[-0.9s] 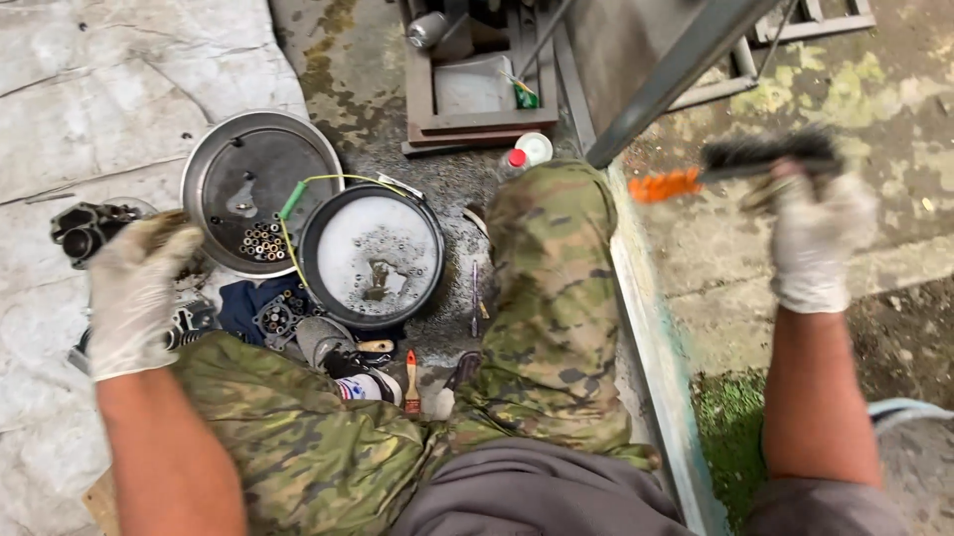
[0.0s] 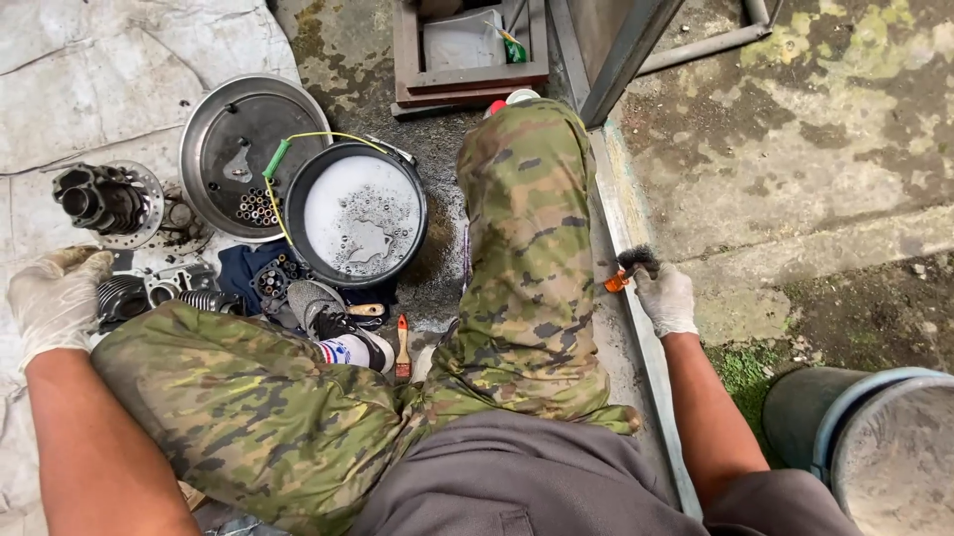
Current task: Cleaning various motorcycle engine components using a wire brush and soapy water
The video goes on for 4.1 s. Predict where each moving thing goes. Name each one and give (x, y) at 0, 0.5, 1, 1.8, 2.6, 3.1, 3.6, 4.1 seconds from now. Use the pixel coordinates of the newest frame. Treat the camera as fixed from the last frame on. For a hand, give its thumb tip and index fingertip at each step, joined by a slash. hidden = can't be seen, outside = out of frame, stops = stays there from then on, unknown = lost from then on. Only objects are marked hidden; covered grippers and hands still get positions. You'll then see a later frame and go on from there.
large black-bristled brush with orange handle: (632, 266) (633, 269) (634, 263) (740, 271) (544, 77) (110, 147) (61, 132) (74, 142)
left hand: (111, 257)/(96, 252) (112, 250)/(96, 245) (110, 252)/(98, 246) (113, 249)/(102, 246) (395, 221)/(356, 118) (202, 153)/(204, 164) (155, 147)/(143, 170) (172, 164)/(151, 178)
right hand: (638, 267)/(652, 278) (645, 281)/(642, 276) (644, 278)/(638, 266) (748, 281)/(742, 286) (578, 59)/(588, 60) (397, 73)/(384, 74) (450, 186)/(455, 188) (393, 165)/(397, 154)

